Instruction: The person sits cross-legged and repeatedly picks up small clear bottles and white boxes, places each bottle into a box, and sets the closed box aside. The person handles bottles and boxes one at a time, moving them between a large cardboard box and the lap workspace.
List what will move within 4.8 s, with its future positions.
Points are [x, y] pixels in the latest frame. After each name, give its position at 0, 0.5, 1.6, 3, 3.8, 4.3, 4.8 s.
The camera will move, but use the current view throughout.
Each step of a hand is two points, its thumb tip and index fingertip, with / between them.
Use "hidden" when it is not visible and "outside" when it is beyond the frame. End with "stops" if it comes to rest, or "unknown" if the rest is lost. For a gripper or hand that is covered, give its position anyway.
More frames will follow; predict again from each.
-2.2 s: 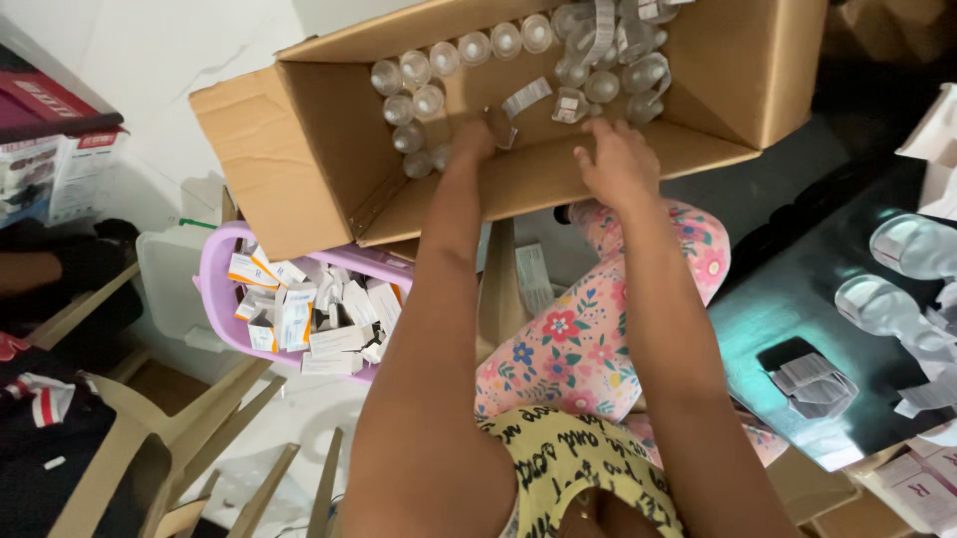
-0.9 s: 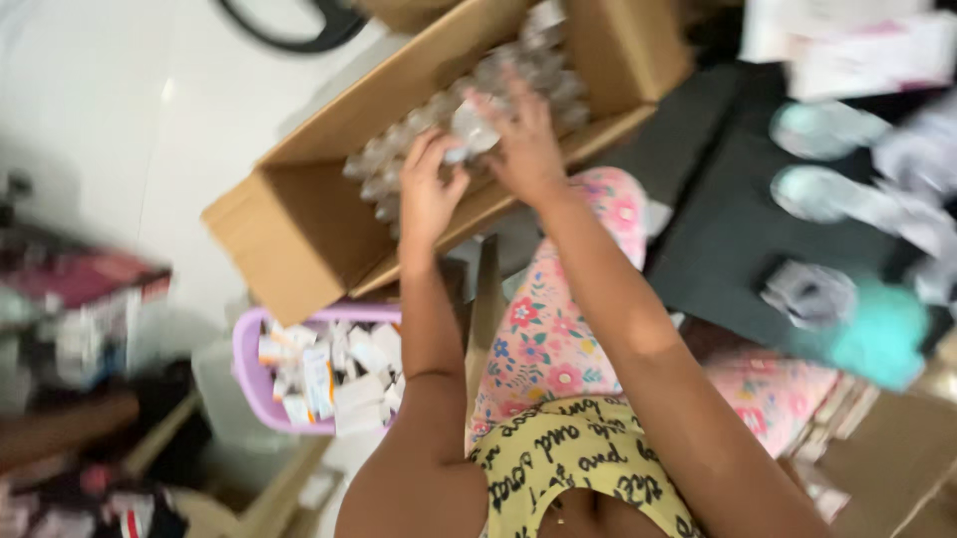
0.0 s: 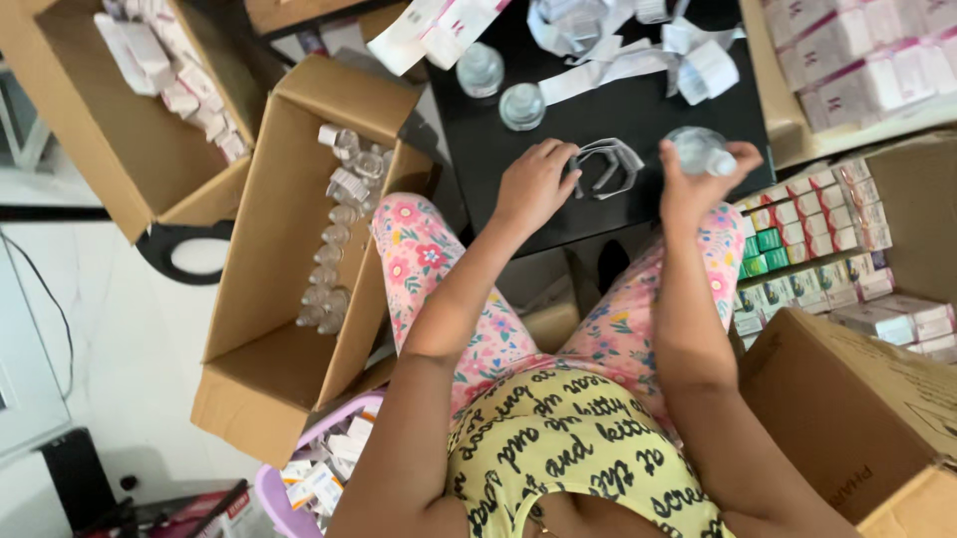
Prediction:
small clear bottle: [698, 152] [677, 153] [539, 187] [565, 154] [582, 151] stops
white and pink product box: [461, 27] [461, 27] [461, 27] [461, 27] [461, 27] [349, 75] [520, 227]
folded paper leaflet: [606, 161] [618, 93] [618, 82] stops
left hand: [577, 175]/[576, 152] [584, 90]/[585, 80] [530, 161]/[530, 152] [562, 204]/[544, 172] [462, 67]/[443, 70] [326, 118]/[321, 111] [520, 236]/[494, 183]
right hand: [661, 144]/[721, 146] [647, 145]/[704, 147] [575, 163]/[580, 155] [572, 177]/[600, 134] [605, 174]/[664, 129] [590, 174]/[620, 136] [526, 225]/[555, 167]

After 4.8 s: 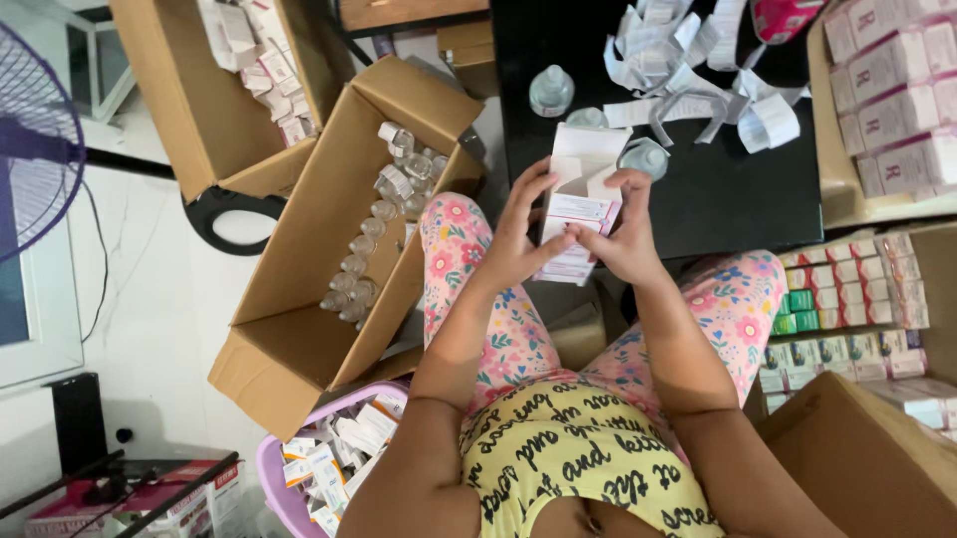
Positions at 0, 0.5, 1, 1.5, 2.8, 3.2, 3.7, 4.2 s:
white and pink product box: [577, 209] [590, 243] [581, 239] [581, 234] [557, 163] [548, 163] [536, 164] [531, 173]
folded paper leaflet: [623, 158] [623, 158] [623, 158] [623, 158] [623, 158] [619, 159] [607, 169] [599, 173]
left hand: [566, 233]/[550, 178] [581, 254]/[577, 205] [575, 257]/[556, 180] [577, 259]/[560, 180] [570, 202]/[535, 161] [571, 201]/[522, 153] [557, 187]/[526, 148] [578, 201]/[525, 148]
right hand: [572, 225]/[610, 175] [625, 199]/[620, 192] [614, 214]/[607, 208] [613, 215]/[618, 201] [617, 192]/[679, 161] [624, 188]/[672, 147] [625, 187]/[670, 153] [628, 180]/[676, 161]

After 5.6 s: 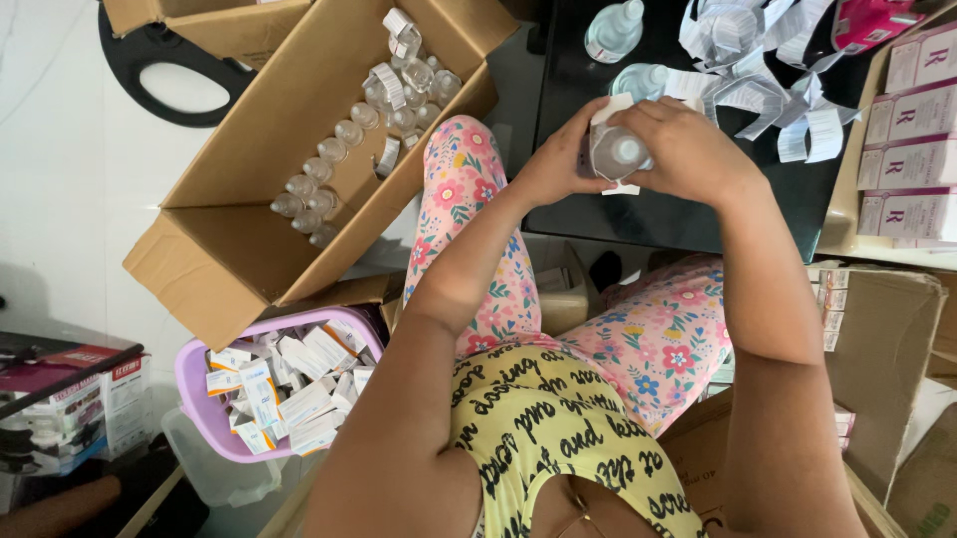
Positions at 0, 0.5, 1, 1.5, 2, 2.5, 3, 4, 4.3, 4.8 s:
left hand: [612, 190]/[604, 97] [613, 191]/[605, 96] [614, 194]/[606, 97] [616, 194]/[608, 98] [615, 192]/[608, 96] [614, 191]/[607, 96] [616, 192]/[607, 98] [617, 197]/[607, 99] [615, 197]/[606, 101] [613, 197]/[611, 114]
right hand: [629, 179]/[612, 125] [624, 180]/[622, 126] [622, 175]/[627, 160] [644, 159]/[634, 149] [635, 166]/[621, 139] [619, 168]/[614, 132] [636, 154]/[627, 131] [655, 169]/[639, 145] [638, 191]/[627, 168] [697, 147]/[715, 140]

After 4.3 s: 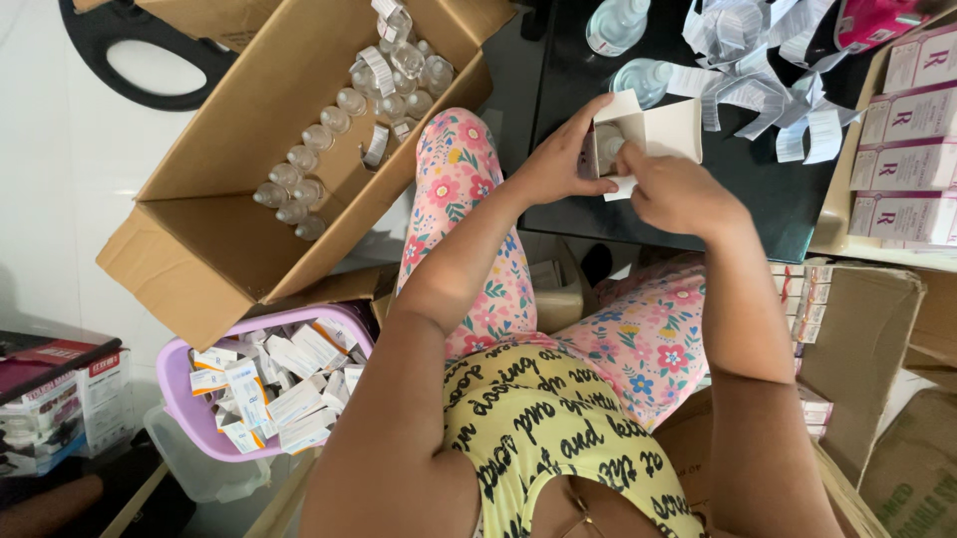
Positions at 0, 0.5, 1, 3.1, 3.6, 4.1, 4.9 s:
folded paper leaflet: [748, 93] [748, 93] [748, 93] [748, 93] [748, 93] [748, 93] [775, 60]
left hand: [612, 194]/[606, 95] [611, 193]/[612, 110] [610, 176]/[605, 104] [776, 202]/[798, 146] [741, 166]/[753, 128] [653, 109]/[651, 79] [665, 109]/[649, 41]
right hand: [638, 189]/[626, 165] [699, 146]/[717, 139] [612, 164]/[626, 140] unknown

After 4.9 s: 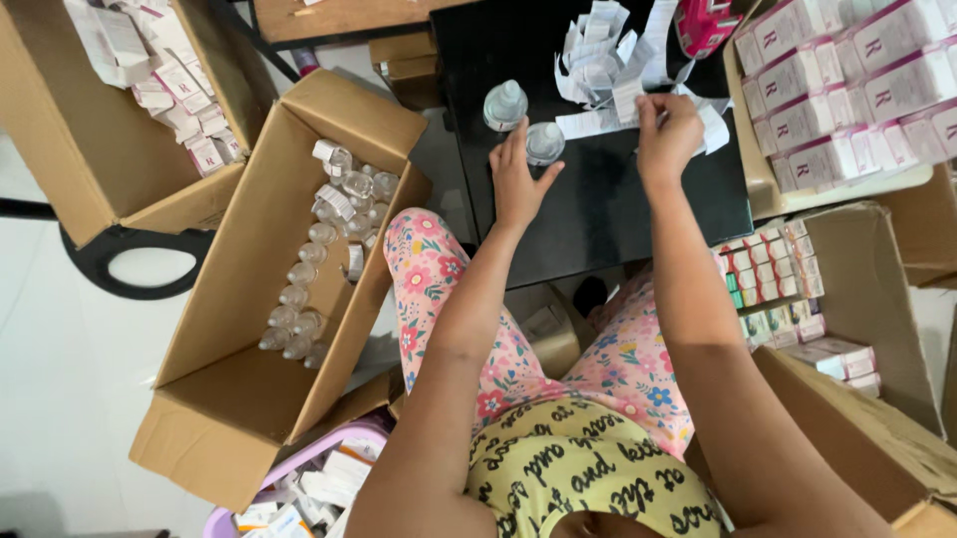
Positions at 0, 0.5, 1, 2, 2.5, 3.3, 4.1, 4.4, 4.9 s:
small clear bottle: [543, 143] [572, 185] [571, 191] [581, 199] [575, 195] [566, 158] stops
folded paper leaflet: [630, 102] [606, 142] [574, 143] [572, 168] [575, 210] [556, 181] stops
large cardboard box of empty cartons: [120, 108] [120, 108] [120, 108] [120, 108] [120, 108] [120, 108] [182, 179] [198, 186] [181, 203]
left hand: [560, 166]/[523, 121] [581, 205]/[566, 153] [579, 215]/[563, 147] [599, 231]/[552, 152] [581, 214]/[554, 158] [541, 159]/[508, 128] [272, 134]/[243, 125] [265, 147]/[249, 126] [251, 188]/[229, 164]
right hand: [640, 104]/[648, 108] [608, 149]/[613, 152] [605, 144]/[577, 122] [577, 167]/[581, 163] [593, 211]/[600, 179] [548, 209]/[606, 166] [324, 244]/[297, 220] [333, 231]/[315, 207] [337, 234]/[322, 212]

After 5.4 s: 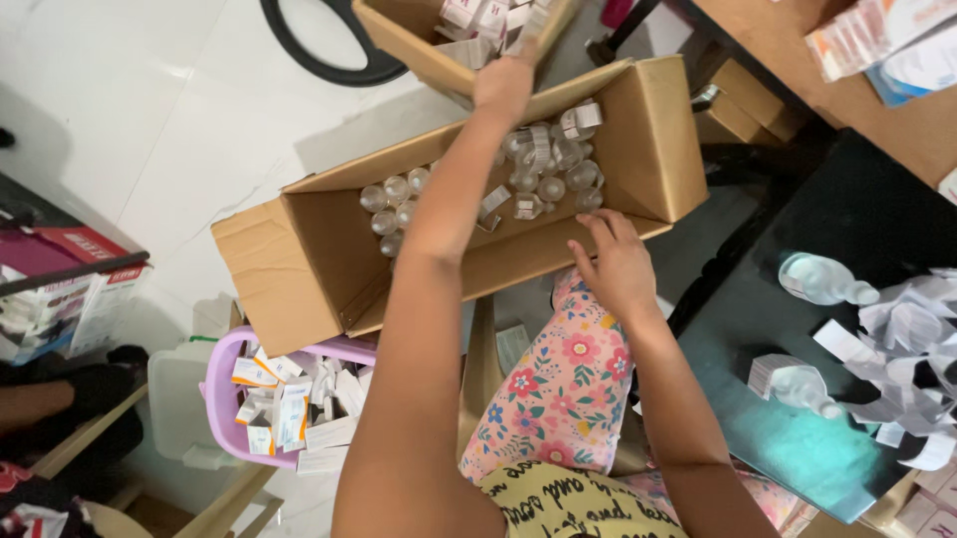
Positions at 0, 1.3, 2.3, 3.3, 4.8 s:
large cardboard box of empty cartons: [464, 36] [424, 53] [421, 76] [435, 54] [428, 69]
white and pink product box: hidden hidden hidden [537, 59] [445, 62]
left hand: [519, 68]/[529, 43] [442, 124]/[423, 109] [504, 153]/[488, 130] [524, 95]/[522, 29] [467, 106]/[419, 56]
right hand: [573, 245]/[582, 218] [565, 211]/[566, 190] [531, 111]/[538, 87] [529, 102]/[543, 95] [560, 38]/[578, 28]

